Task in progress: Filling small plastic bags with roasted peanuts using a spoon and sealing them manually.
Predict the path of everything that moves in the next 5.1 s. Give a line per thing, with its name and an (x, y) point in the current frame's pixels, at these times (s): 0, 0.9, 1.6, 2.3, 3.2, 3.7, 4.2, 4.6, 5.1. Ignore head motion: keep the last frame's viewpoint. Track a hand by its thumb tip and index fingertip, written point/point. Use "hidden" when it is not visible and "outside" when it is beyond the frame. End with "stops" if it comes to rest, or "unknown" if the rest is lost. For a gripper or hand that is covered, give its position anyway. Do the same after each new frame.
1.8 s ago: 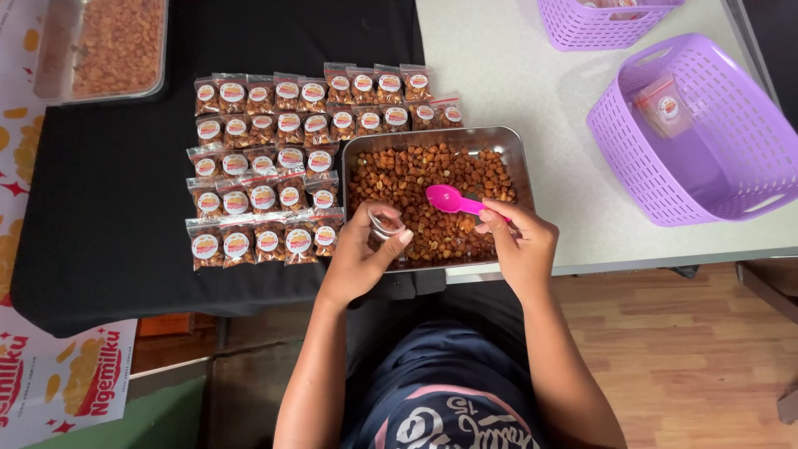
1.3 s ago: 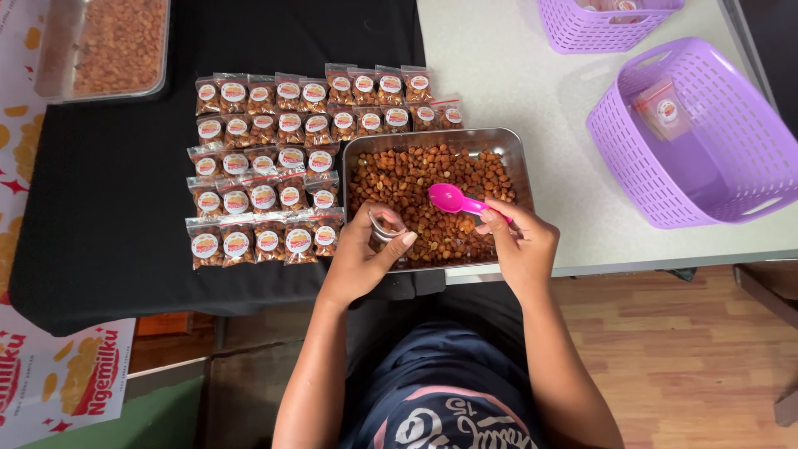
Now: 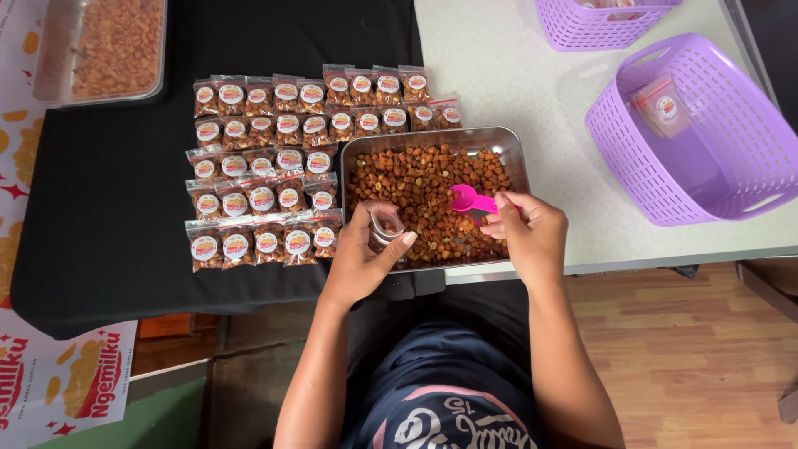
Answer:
pink plastic spoon: (480, 201) (477, 202) (462, 212) (422, 229) (486, 221) (502, 221) stops
small labeled plastic zip bag: (387, 227) (390, 228) (390, 230) (393, 229) (393, 238) stops
left hand: (408, 235)/(394, 213) (413, 237)/(399, 216) (413, 237)/(402, 214) (418, 239)/(405, 216) (411, 243)/(407, 231) (411, 240)/(407, 229) (411, 243)/(407, 230) (416, 250)/(407, 225) (413, 245)/(406, 219)
right hand: (501, 200)/(496, 195) (501, 195)/(496, 192) (495, 215)/(489, 205) (455, 247)/(438, 234) (510, 221)/(503, 212) (525, 209)/(527, 201) (491, 215)/(495, 203) (447, 229)/(451, 217) (447, 230)/(448, 218)

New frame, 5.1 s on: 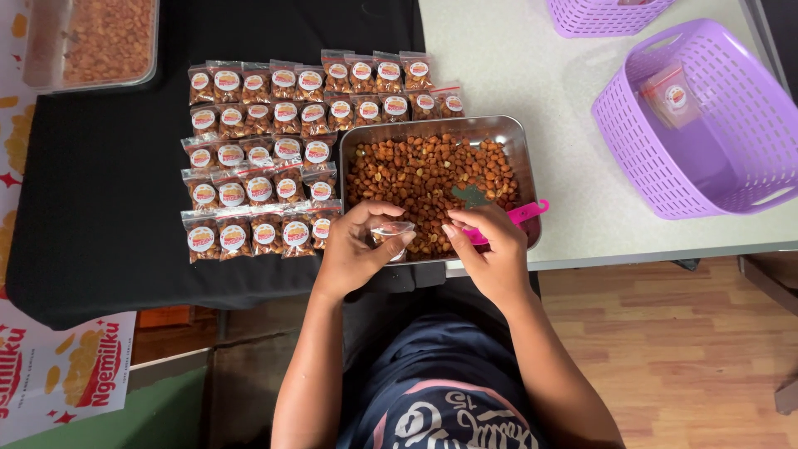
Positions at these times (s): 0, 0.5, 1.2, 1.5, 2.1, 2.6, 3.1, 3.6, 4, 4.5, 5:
small labeled plastic zip bag: (391, 237) (392, 238) (400, 240) (401, 241) (402, 240) (402, 239) (404, 243) (406, 238) (407, 242) (414, 236) (419, 241)
left hand: (414, 239)/(406, 212) (413, 238)/(400, 183) (411, 231)/(385, 162) (415, 239)/(394, 164) (410, 238)/(400, 174) (405, 234)/(386, 166) (410, 237)/(401, 176) (410, 234)/(380, 166) (410, 238)/(394, 178) (425, 258)/(386, 171) (421, 256)/(398, 175)
right hand: (448, 224)/(449, 211) (446, 225)/(447, 213) (413, 241)/(411, 229) (418, 240)/(412, 229) (419, 236)/(418, 227) (416, 238)/(414, 227) (414, 236)/(413, 227) (422, 230)/(422, 224) (415, 239)/(415, 229) (423, 232)/(424, 230) (414, 241)/(416, 225)

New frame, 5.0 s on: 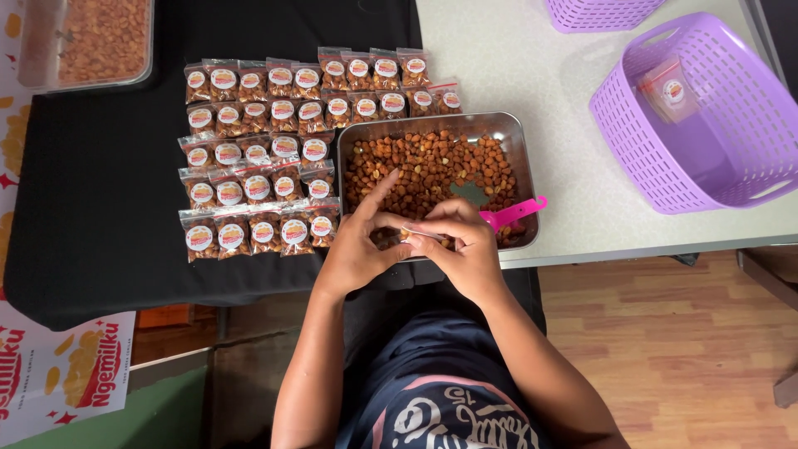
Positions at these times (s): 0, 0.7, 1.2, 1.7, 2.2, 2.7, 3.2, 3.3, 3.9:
small labeled plastic zip bag: (418, 237) (416, 241) (417, 245) (414, 222) (414, 224) (471, 145) (467, 59) (461, 62) (445, 65)
left hand: (420, 252)/(396, 172) (419, 255)/(402, 174) (426, 257)/(407, 175) (423, 241)/(394, 176) (421, 249)/(381, 171) (401, 218)/(378, 170) (403, 220)/(383, 173) (403, 222)/(383, 174) (405, 224)/(387, 180)
right hand: (413, 238)/(415, 222) (409, 238)/(410, 224) (412, 239)/(413, 230) (420, 232)/(426, 211) (411, 230)/(417, 210) (479, 154)/(489, 138) (471, 59)/(479, 58) (464, 61)/(472, 60) (449, 66)/(458, 63)

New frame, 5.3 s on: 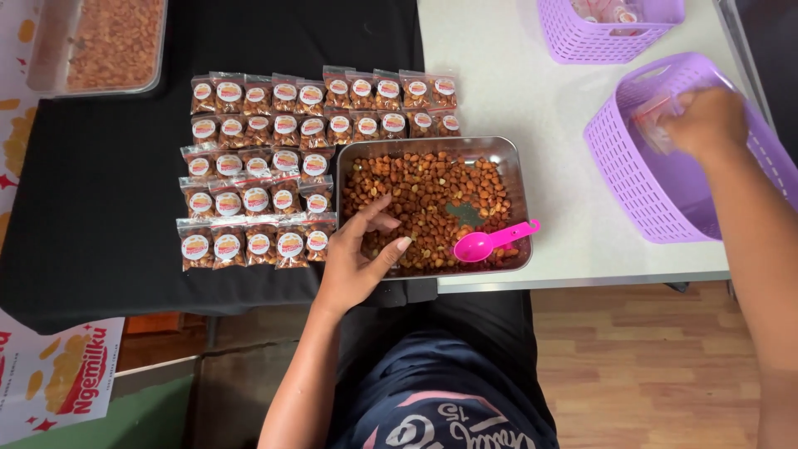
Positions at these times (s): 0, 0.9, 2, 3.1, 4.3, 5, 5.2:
small labeled plastic zip bag: (657, 125) (658, 124) (410, 224) (411, 232) (416, 238) (409, 233) (409, 236)
left hand: (404, 242)/(388, 199) (405, 244)/(389, 201) (414, 222)/(413, 192) (416, 233)/(416, 217) (425, 257)/(426, 222) (418, 249)/(421, 211) (414, 253)/(418, 218)
right hand: (655, 119)/(678, 103) (693, 124)/(688, 122) (420, 230)/(421, 219) (416, 252)/(417, 232) (420, 259)/(412, 238) (418, 260)/(410, 232) (417, 260)/(407, 248)

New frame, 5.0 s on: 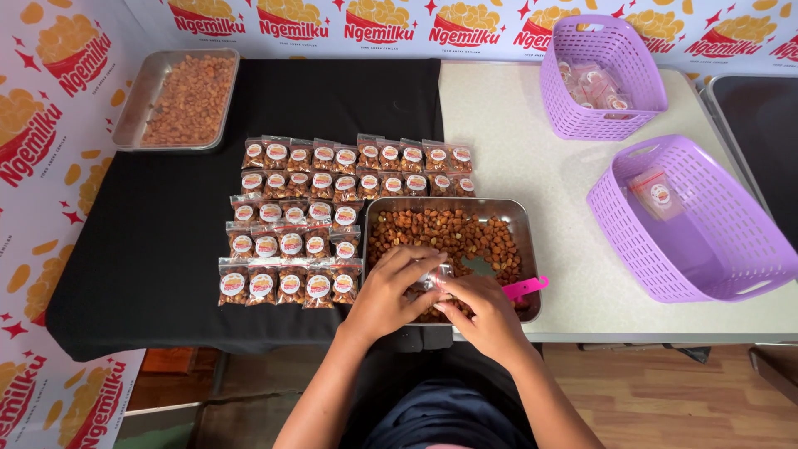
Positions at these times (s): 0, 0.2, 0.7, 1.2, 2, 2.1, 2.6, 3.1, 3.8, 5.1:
pink plastic spoon: (511, 291) (511, 291) (511, 291) (511, 291) (511, 291) (511, 291) (511, 291) (511, 291) (511, 291) (520, 270)
left hand: (443, 293)/(448, 257) (440, 297)/(445, 264) (435, 302)/(443, 264) (434, 302)/(438, 260) (439, 307)/(447, 270) (439, 308)/(443, 275) (438, 310)/(443, 274) (439, 315)/(441, 271) (442, 317)/(444, 277) (439, 300)/(433, 262)
right hand: (441, 305)/(434, 278) (440, 306)/(432, 293) (440, 306)/(426, 274) (445, 299)/(437, 297) (442, 302)/(429, 293) (448, 302)/(420, 289) (448, 304)/(421, 290) (444, 306)/(432, 297) (452, 302)/(439, 307) (528, 273)/(532, 272)

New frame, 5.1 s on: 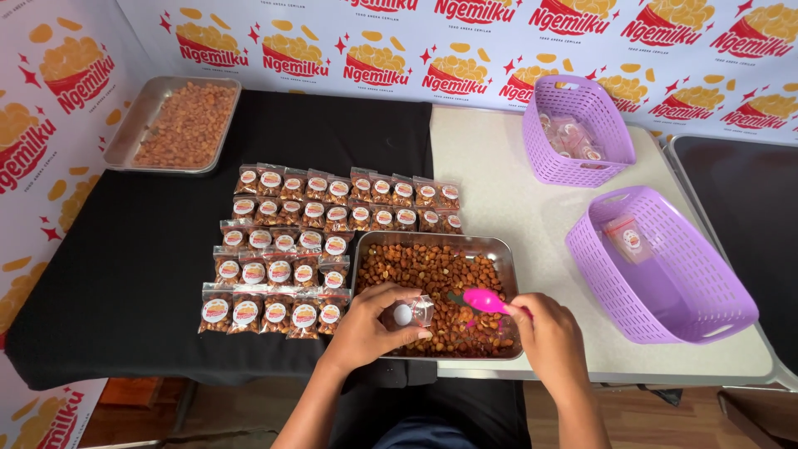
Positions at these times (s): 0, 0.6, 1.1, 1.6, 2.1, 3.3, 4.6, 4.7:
pink plastic spoon: (503, 307) (490, 284) (481, 289) (480, 301) (448, 313) (466, 313) (469, 322) (468, 321)
small labeled plastic zip bag: (411, 313) (411, 311) (410, 310) (411, 309) (405, 310) (373, 274) (383, 287) (384, 285)
left hand: (425, 334)/(420, 296) (426, 332)/(421, 293) (426, 329)/(419, 291) (427, 329)/(418, 295) (426, 329)/(415, 294) (367, 272)/(377, 257) (400, 295)/(391, 273) (400, 295)/(391, 273)
right hand: (510, 310)/(515, 309) (498, 287)/(496, 285) (484, 283)/(484, 294) (487, 298)/(483, 299) (461, 316)/(458, 307) (473, 303)/(473, 300) stops

